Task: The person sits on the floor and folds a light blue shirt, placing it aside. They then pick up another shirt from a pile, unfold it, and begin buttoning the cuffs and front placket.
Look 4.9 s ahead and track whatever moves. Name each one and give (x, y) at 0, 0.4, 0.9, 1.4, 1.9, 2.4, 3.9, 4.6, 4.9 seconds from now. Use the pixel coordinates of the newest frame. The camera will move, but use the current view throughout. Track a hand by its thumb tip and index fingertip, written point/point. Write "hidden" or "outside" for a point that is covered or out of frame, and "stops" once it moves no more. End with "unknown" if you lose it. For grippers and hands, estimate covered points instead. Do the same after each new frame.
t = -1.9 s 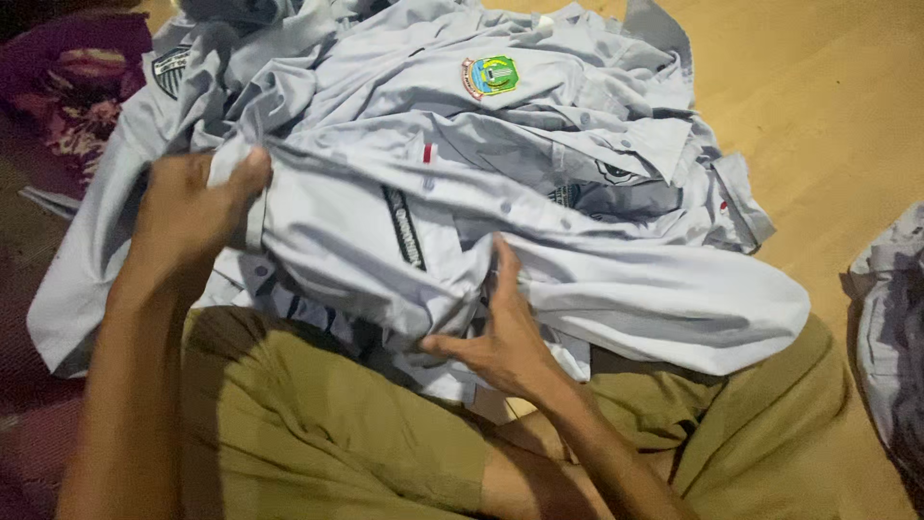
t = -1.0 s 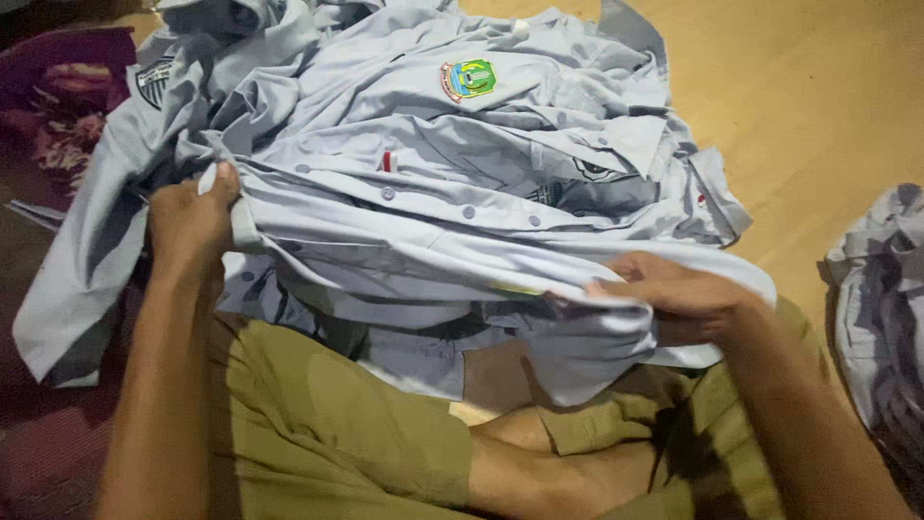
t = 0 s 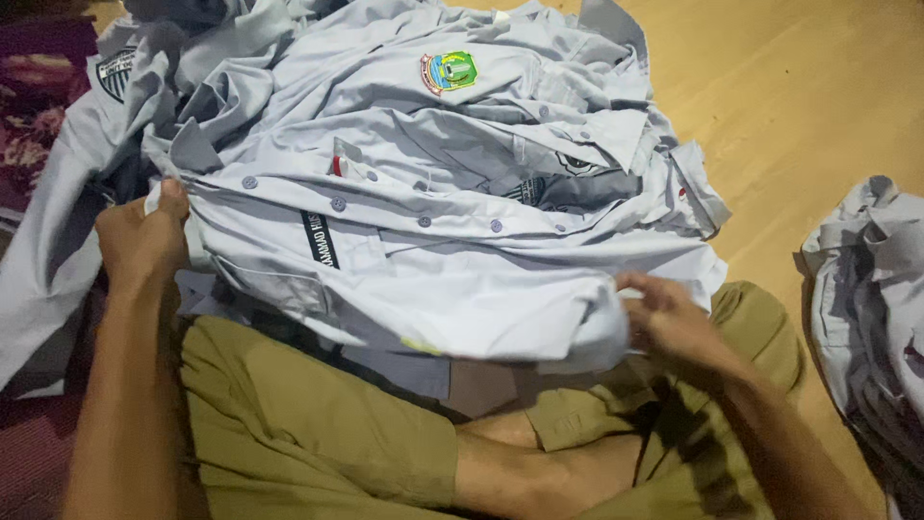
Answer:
light blue uniform shirt: (426, 260) (433, 271) (439, 274) (432, 277) (428, 281) (431, 275) (429, 283) (440, 282) (439, 270)
left hand: (177, 187)/(177, 232) (177, 196)/(169, 223) (152, 187)/(154, 240) (159, 222)/(162, 240) (144, 192)/(151, 243) (108, 190)/(134, 245) (231, 194)/(174, 217) (191, 199)/(161, 203) (173, 191)/(142, 197)
right hand: (613, 305)/(605, 303) (680, 236)/(678, 247) (716, 294)/(720, 295) (702, 238)/(721, 240) (707, 234)/(736, 240) (775, 228)/(789, 234) (597, 251)/(588, 232) (738, 256)/(793, 239) (767, 245)/(775, 235)

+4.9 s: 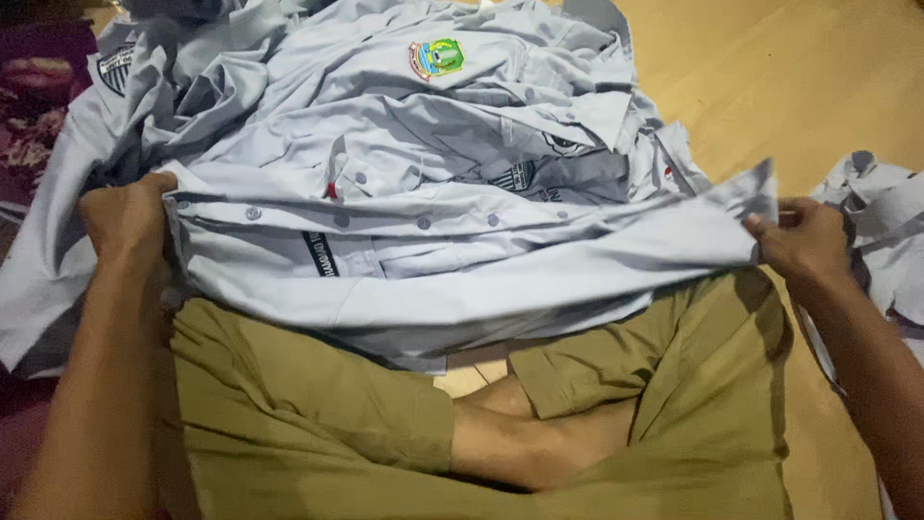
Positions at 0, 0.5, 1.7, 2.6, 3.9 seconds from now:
light blue uniform shirt: (433, 253) (434, 264) (438, 273) (456, 253) outside
left hand: (175, 182)/(145, 189) (247, 192)/(114, 210) (298, 283)/(311, 196) (267, 219)/(214, 240) (770, 85)/(774, 52)
right hand: (750, 220)/(757, 211) (574, 264)/(585, 201) (569, 311)/(571, 236) (649, 256)/(655, 204) outside

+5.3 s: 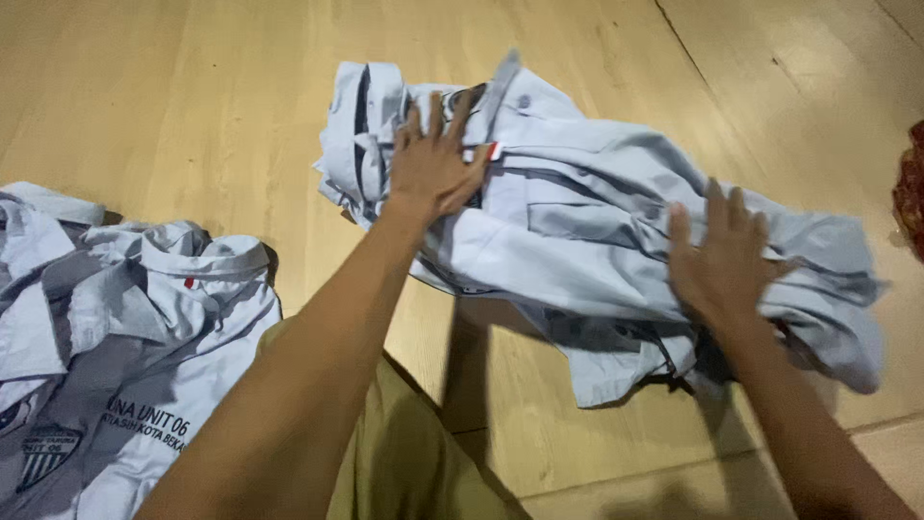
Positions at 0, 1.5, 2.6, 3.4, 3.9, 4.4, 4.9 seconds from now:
light blue uniform shirt: (592, 217) (558, 241) (519, 245) (183, 379) stops
left hand: (491, 145)/(468, 90) (495, 215)/(456, 160) (450, 204)/(423, 139) (203, 345)/(173, 320) outside outside outside
right hand: (675, 209)/(713, 186) (626, 270)/(683, 229) (645, 304)/(710, 273) (543, 303)/(562, 267) (292, 375)/(291, 348) (82, 511)/(63, 439) outside

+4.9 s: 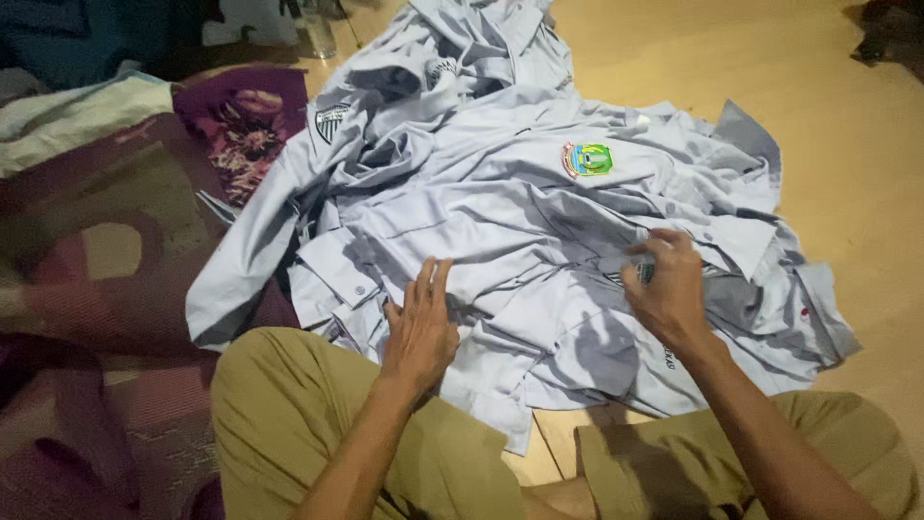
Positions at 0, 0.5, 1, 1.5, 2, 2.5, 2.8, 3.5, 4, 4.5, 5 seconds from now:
light blue uniform shirt: (527, 224) (527, 224) (410, 228) (424, 237) (431, 245) (434, 255) (437, 263) (467, 270) (472, 274) (456, 281) (468, 277)
left hand: (449, 327)/(447, 259) (377, 344)/(357, 303) (373, 344)/(358, 306) (361, 347)/(358, 308) (364, 334)/(365, 303) (506, 248)/(477, 247) (468, 276)/(472, 248) (362, 287)/(364, 274) (314, 276)/(305, 302) (311, 294)/(284, 290) (432, 362)/(393, 308)
right hand: (629, 266)/(629, 251) (548, 252)/(545, 236) (521, 234)/(519, 215) (534, 294)/(539, 260) (615, 278)/(639, 274) (477, 279)/(484, 261) (473, 326)/(470, 300) (570, 307)/(584, 312) (584, 278)/(599, 296) (561, 355)/(557, 314) (573, 294)/(573, 284)

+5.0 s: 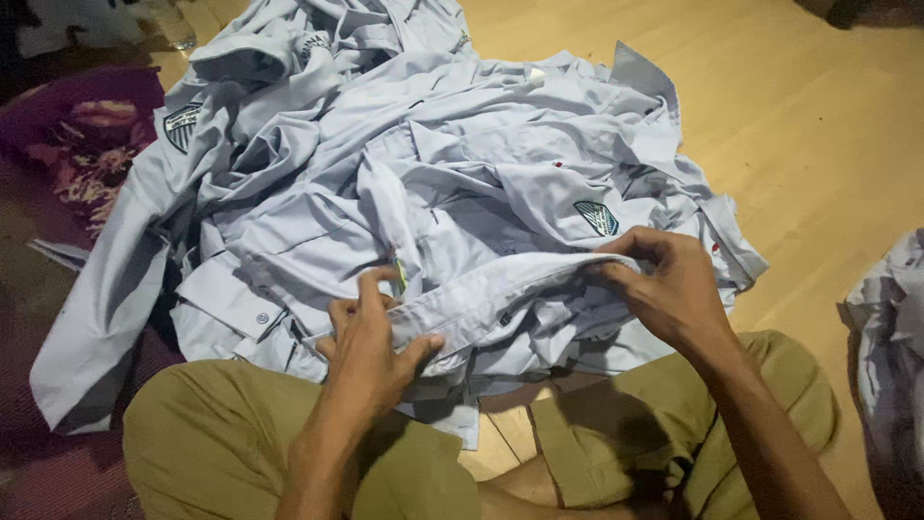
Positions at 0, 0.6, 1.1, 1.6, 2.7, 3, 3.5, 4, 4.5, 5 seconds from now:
left hand: (436, 342)/(395, 284) (483, 337)/(485, 325) (522, 342)/(471, 286) (438, 255)/(433, 254) (393, 283)/(422, 259) (360, 268)/(369, 252) (363, 273)/(347, 281) (511, 266)/(536, 243) (353, 283)/(363, 270) (384, 329)/(378, 324)
right hand: (595, 271)/(595, 260) (660, 233)/(648, 220) (671, 250)/(637, 233) (594, 271)/(601, 242) (602, 282)/(574, 246) (629, 270)/(601, 243) (613, 277)/(607, 272) (561, 272)/(550, 255) (656, 261)/(648, 268) (623, 279)/(626, 275)

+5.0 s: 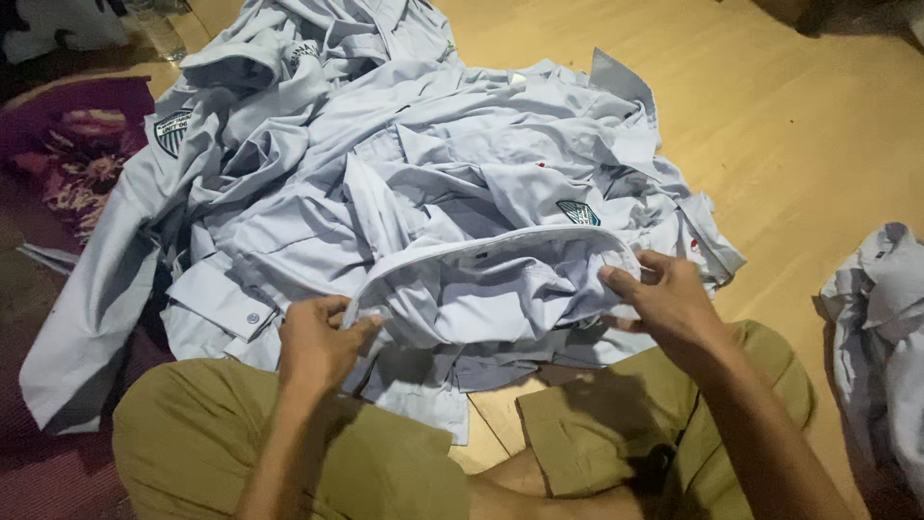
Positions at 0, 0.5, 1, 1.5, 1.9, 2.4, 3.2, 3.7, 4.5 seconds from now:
light blue uniform shirt: (448, 267) (452, 252) (447, 253) (431, 271) (428, 320) (437, 333) (432, 315) stops
left hand: (373, 323)/(367, 319) (496, 262)/(482, 248) (461, 284)/(428, 249) (490, 305)/(484, 322) (486, 299)/(476, 322) (414, 291)/(386, 296) (379, 227)/(350, 221) (436, 218)/(419, 201) (429, 219)/(411, 200)
right hand: (603, 271)/(606, 267) (536, 247)/(554, 238) (530, 247)/(543, 225) (533, 306)/(536, 296) (535, 315)/(532, 292) (549, 290)/(580, 283) (570, 239)/(626, 214) (525, 225)/(542, 213) (538, 246)/(547, 235)

